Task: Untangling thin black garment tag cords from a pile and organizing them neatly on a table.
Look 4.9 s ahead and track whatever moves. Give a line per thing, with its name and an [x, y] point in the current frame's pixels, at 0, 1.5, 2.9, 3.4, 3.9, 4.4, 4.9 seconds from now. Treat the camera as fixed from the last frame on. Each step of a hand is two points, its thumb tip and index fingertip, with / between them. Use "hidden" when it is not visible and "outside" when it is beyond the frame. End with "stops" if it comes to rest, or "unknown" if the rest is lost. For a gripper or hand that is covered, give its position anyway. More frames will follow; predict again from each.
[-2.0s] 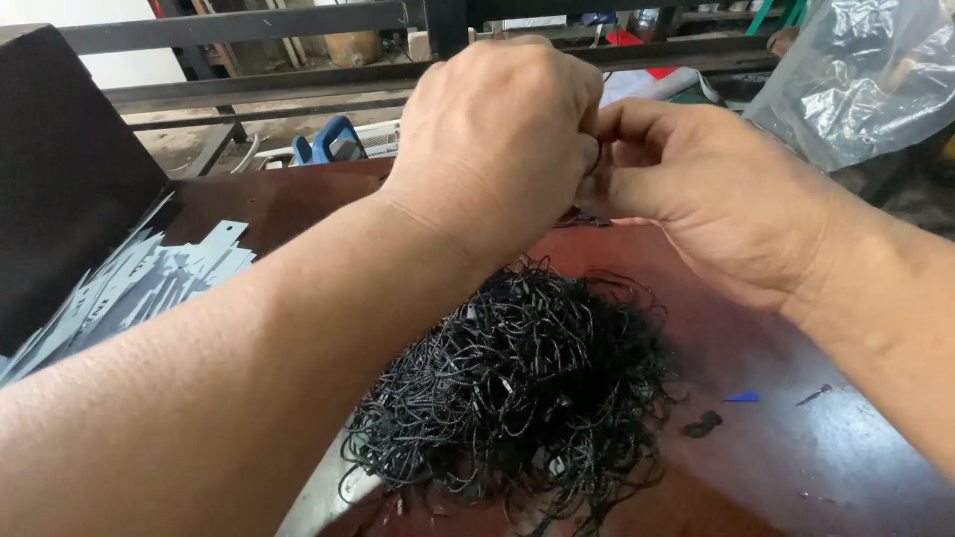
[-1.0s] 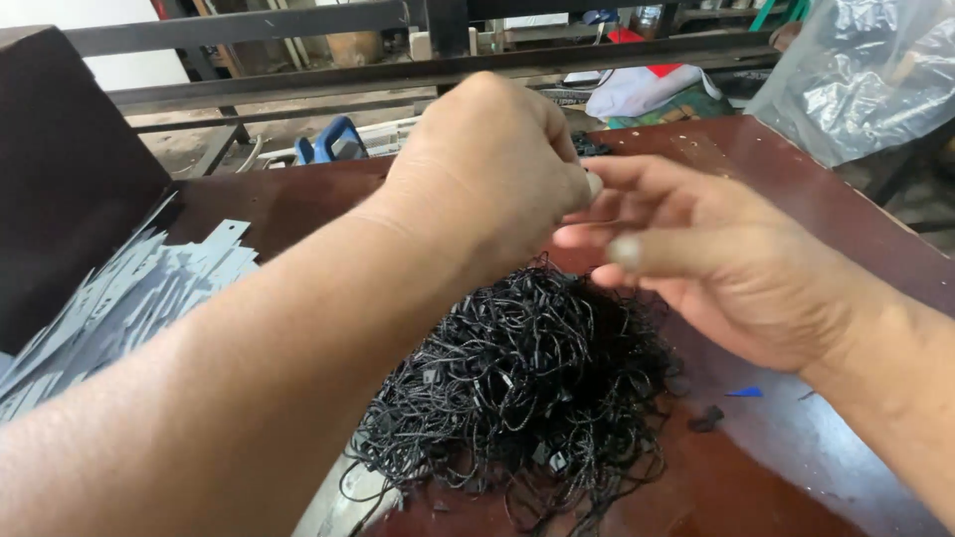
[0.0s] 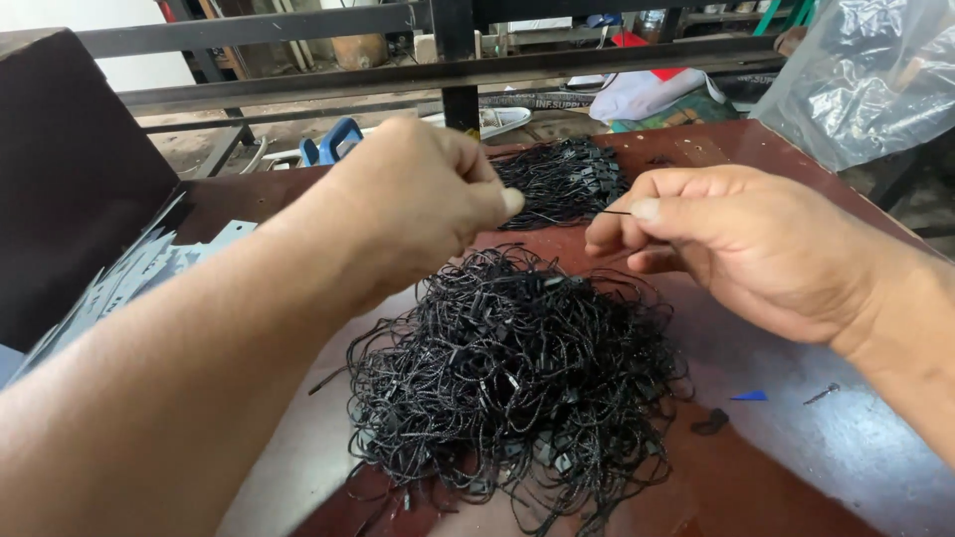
thin black tag cord: hidden hidden [553, 239] [538, 229] [515, 165] [514, 171] hidden
left hand: [520, 201]/[480, 233] [510, 195]/[503, 234] [434, 244]/[421, 280] [423, 228]/[403, 260] [408, 178]/[410, 192] [409, 186]/[416, 193] [381, 179]/[400, 163]
right hand: [636, 213]/[638, 245] [607, 262]/[603, 186] [677, 233]/[675, 231] [668, 217]/[661, 219] [618, 152]/[621, 156] [611, 156]/[606, 157] [622, 182]/[609, 170]

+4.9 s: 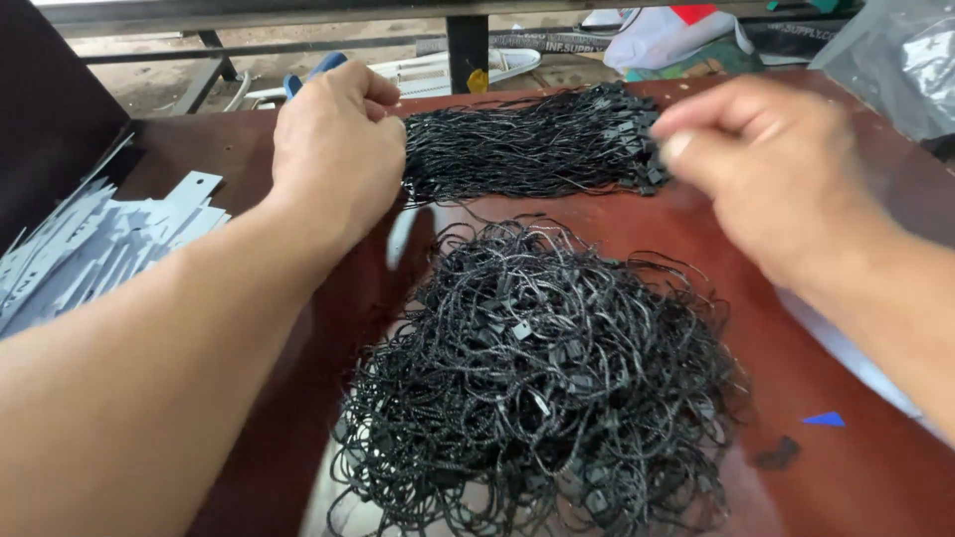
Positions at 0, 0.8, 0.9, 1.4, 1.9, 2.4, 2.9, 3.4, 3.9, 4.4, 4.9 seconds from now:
thin black tag cord: hidden [621, 246] [633, 240] [692, 207] [709, 180] [694, 109] [655, 197] [580, 218] [573, 232] [551, 120] [538, 121]
left hand: [371, 129]/[396, 109] [538, 245]/[518, 271] [538, 247]/[519, 274] [721, 229]/[656, 117] [776, 201]/[734, 156] [721, 79]/[678, 158] [610, 154]/[615, 178] [405, 203]/[403, 247] [400, 238]/[401, 273] [409, 136]/[404, 160] [413, 135]/[413, 142]
right hand: [675, 144]/[660, 127] [682, 219]/[653, 211] [676, 217]/[675, 206] [649, 142]/[676, 119] [666, 52]/[713, 40] [735, 131]/[748, 138] [708, 242]/[709, 237] [737, 228]/[731, 217] [741, 225]/[734, 222] [688, 103]/[692, 111] [655, 101]/[660, 104]

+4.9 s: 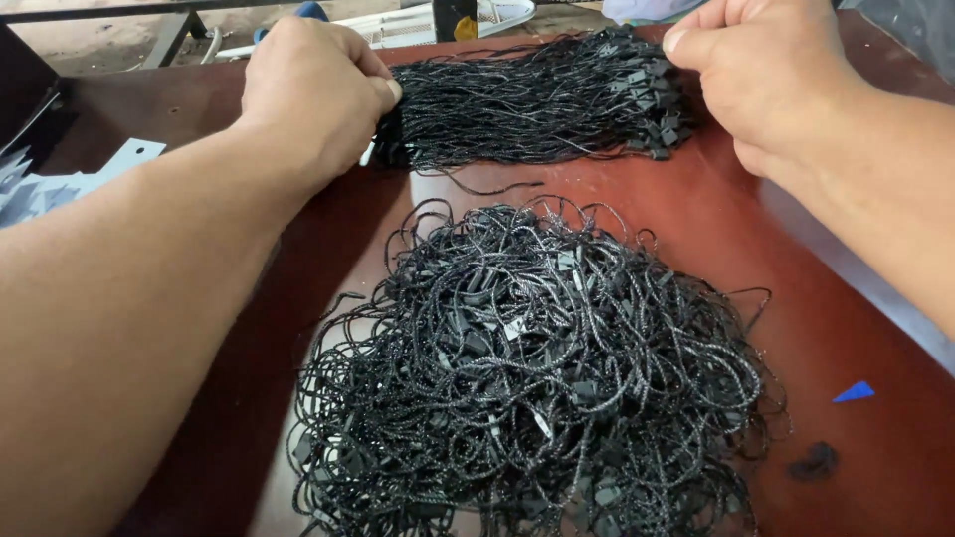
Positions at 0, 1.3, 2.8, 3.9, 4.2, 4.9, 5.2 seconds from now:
thin black tag cord: hidden hidden hidden [626, 228] [631, 243] [666, 176] [656, 230]
left hand: [386, 92]/[386, 101] [561, 288]/[551, 239] [572, 229]/[587, 223] [497, 263]/[524, 215] [657, 287]/[651, 127] [642, 241]/[597, 289] [570, 264]/[558, 257]
right hand: [668, 48]/[674, 52] [699, 298]/[682, 291] [717, 206]/[676, 178] [674, 215]/[655, 220] [648, 225]/[691, 223] [792, 86]/[790, 82] [775, 217]/[753, 218]

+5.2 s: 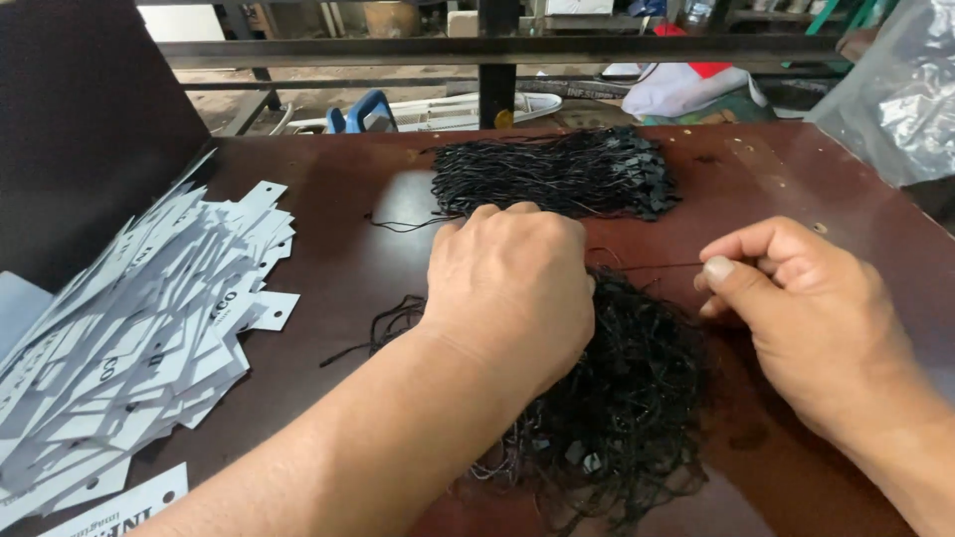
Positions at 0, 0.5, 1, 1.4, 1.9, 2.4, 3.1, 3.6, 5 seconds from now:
thin black tag cord: [634, 267] [658, 280] [678, 184] [656, 162] [598, 238] [580, 220] [553, 155] [553, 161] hidden
left hand: [572, 282]/[565, 280] [602, 270]/[614, 264] [640, 190]/[629, 200] [610, 157]/[580, 167] [470, 229]/[457, 266] [444, 200]/[441, 222] [433, 166]/[443, 174] [425, 172]/[446, 181] [574, 229]/[565, 243]
right hand: [720, 264]/[707, 265] [722, 258]/[719, 255] [729, 251]/[721, 262] [730, 253]/[720, 269] [734, 257]/[720, 268] [725, 238]/[726, 231] [658, 142]/[657, 149] [656, 149]/[653, 154] [573, 246]/[568, 223]

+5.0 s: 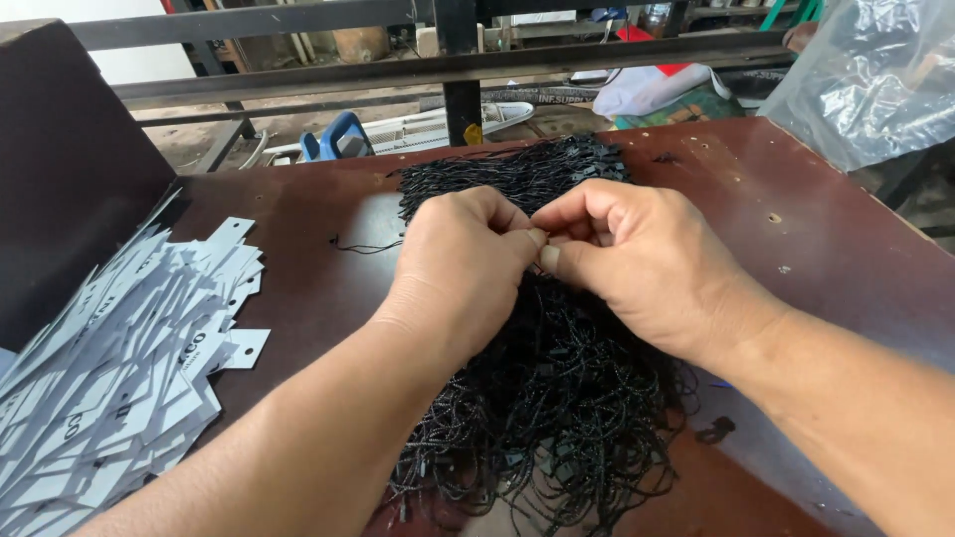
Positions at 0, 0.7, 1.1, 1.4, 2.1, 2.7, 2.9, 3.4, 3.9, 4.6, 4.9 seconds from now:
thin black tag cord: [542, 251] [529, 245] [541, 239] [565, 240] [592, 252] [599, 258] [591, 266] [570, 261] [567, 222] [543, 237] [538, 179]
left hand: [533, 241]/[524, 255] [541, 194]/[527, 200] [549, 187]/[539, 206] [517, 267]/[513, 282] [508, 283]/[498, 298] [502, 290]/[498, 303] [497, 287]/[494, 302] [488, 265]/[490, 277] [477, 219]/[471, 257] [418, 256]/[409, 283] [423, 195]/[416, 216]
right hand: [532, 257]/[527, 235] [531, 234]/[532, 226] [552, 214]/[560, 216] [632, 209]/[629, 209] [679, 223]/[656, 219] [703, 223]/[705, 237] [684, 237]/[701, 243] [657, 241]/[666, 230] [674, 231]/[679, 226] [675, 215]/[671, 222] [654, 162]/[664, 175]

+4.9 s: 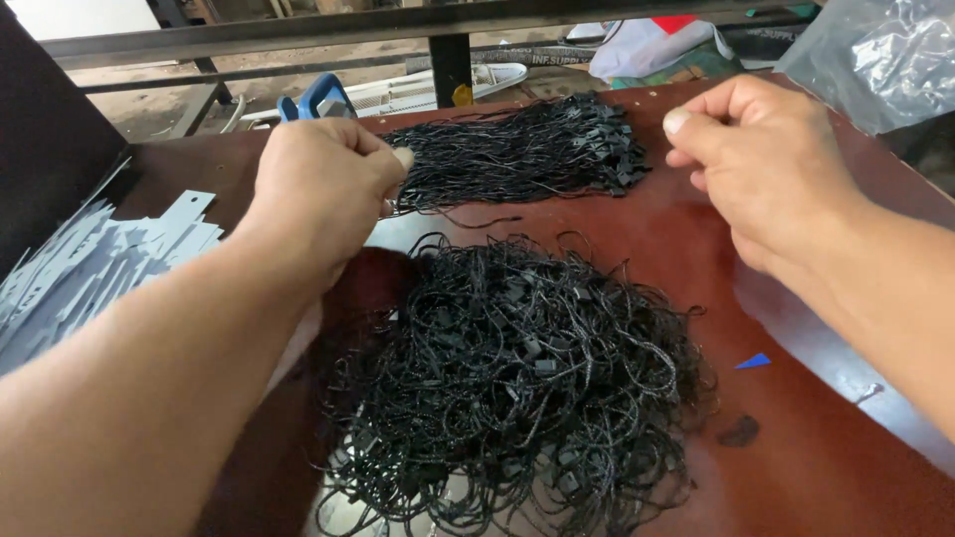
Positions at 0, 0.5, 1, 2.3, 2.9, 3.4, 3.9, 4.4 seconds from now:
thin black tag cord: [537, 142] [518, 138] [515, 136] hidden hidden hidden hidden hidden
thin black tag cord: hidden hidden hidden hidden hidden [548, 272] [534, 217] [581, 249]
left hand: [404, 161]/[396, 186] [401, 158]/[405, 166] [388, 156]/[400, 161] [425, 228]/[450, 228] [383, 249]/[413, 230] [527, 273]/[541, 266] [508, 148]/[507, 172] [569, 213]/[572, 235]
right hand: [669, 121]/[681, 137] [627, 113]/[627, 117] [636, 118]/[629, 112] [647, 198]/[619, 192] [634, 302]/[622, 292] [652, 268]/[637, 264] [661, 265]/[643, 262] [599, 176]/[575, 212]

